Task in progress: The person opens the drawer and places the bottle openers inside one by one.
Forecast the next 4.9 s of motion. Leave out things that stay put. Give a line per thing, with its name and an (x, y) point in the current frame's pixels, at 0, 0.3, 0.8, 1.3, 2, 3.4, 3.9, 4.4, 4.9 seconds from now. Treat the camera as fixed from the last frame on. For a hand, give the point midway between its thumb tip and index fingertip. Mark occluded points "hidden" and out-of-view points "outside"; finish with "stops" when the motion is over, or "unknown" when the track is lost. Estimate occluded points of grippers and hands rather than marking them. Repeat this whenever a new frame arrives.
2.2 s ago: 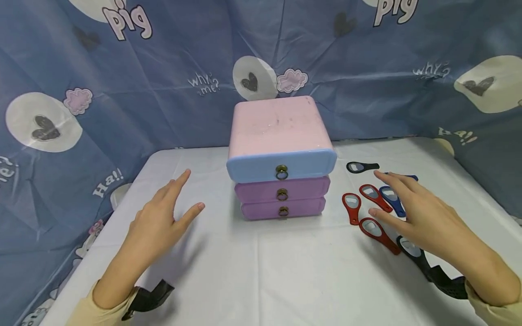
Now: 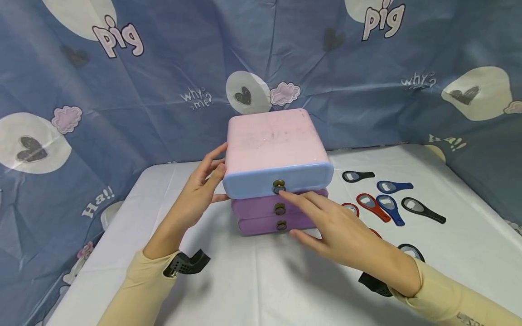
light blue plastic drawer: (278, 179) (278, 179) (278, 179) (278, 180) (280, 188) (285, 222) stops
right hand: (279, 214) (277, 212) (279, 206) (277, 199) (281, 209) (283, 260) (284, 265) (285, 273) (306, 272)

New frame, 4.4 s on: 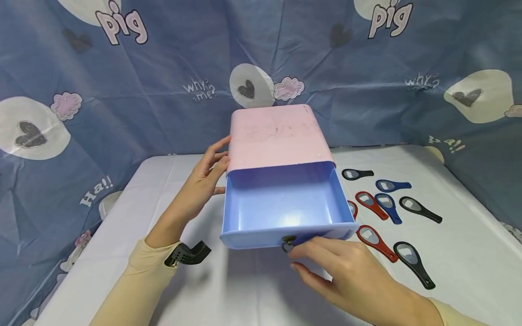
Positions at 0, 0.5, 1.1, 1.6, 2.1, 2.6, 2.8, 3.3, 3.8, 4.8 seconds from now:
black bottle opener: (412, 261) (412, 261) (412, 261) (412, 261) (412, 261) (412, 261) (412, 261) (418, 259) (418, 259) (425, 256)
right hand: (286, 265) (306, 265) (370, 255) (405, 213) (405, 238) (403, 250) (403, 253) (401, 253) (402, 254) (410, 246)

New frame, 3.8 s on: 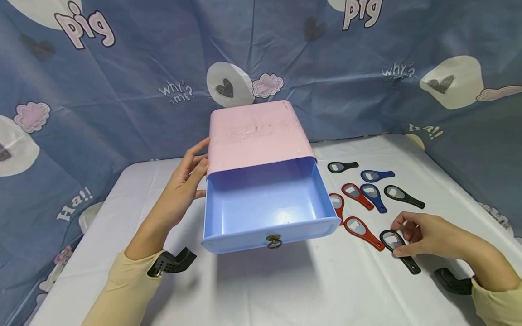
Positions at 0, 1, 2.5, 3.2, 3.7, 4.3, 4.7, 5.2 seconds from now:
black bottle opener: (398, 249) (406, 244) (387, 190) (373, 176) (364, 168) (345, 163) (331, 160) (299, 160)
right hand: (388, 242) (396, 233) (379, 182) (366, 167) (359, 160) (340, 154) (324, 149) (291, 152)

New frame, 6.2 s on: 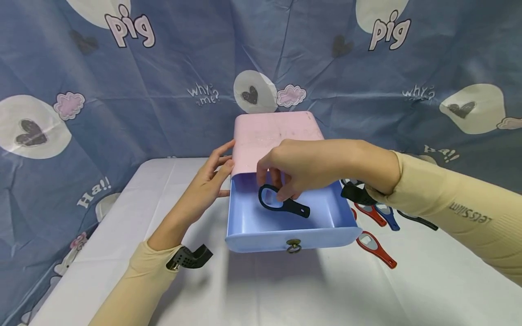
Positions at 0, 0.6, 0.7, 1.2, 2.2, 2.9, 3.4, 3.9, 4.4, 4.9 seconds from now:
black bottle opener: (282, 201) (268, 211) (265, 212) (261, 215) (267, 222) stops
right hand: (266, 196) (250, 207) (248, 208) (246, 207) (250, 205) (265, 186) (283, 171) (304, 164) (322, 158) (346, 155)

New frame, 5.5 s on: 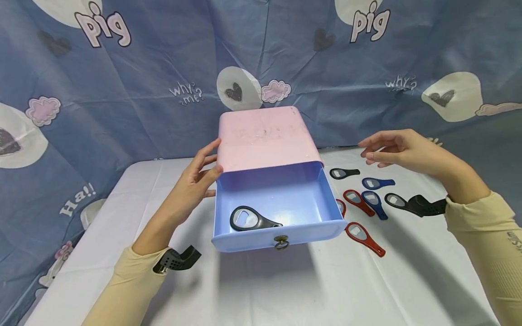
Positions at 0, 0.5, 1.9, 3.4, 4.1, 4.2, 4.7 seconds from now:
right hand: (358, 152) (375, 163) (400, 195) (399, 204) stops

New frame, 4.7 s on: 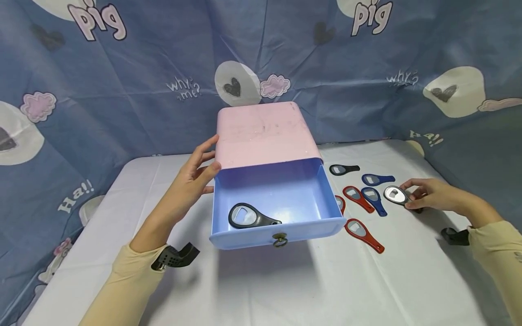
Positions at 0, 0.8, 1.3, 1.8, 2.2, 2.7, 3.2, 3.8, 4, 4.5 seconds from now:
black bottle opener: (402, 198) (404, 200) (404, 194) (404, 180) (401, 171) (389, 159) (371, 153) (348, 152) (340, 152) (325, 156)
right hand: (396, 199) (401, 198) (400, 191) (403, 179) (400, 170) (391, 156) (372, 148) (348, 146) (339, 146) (321, 150)

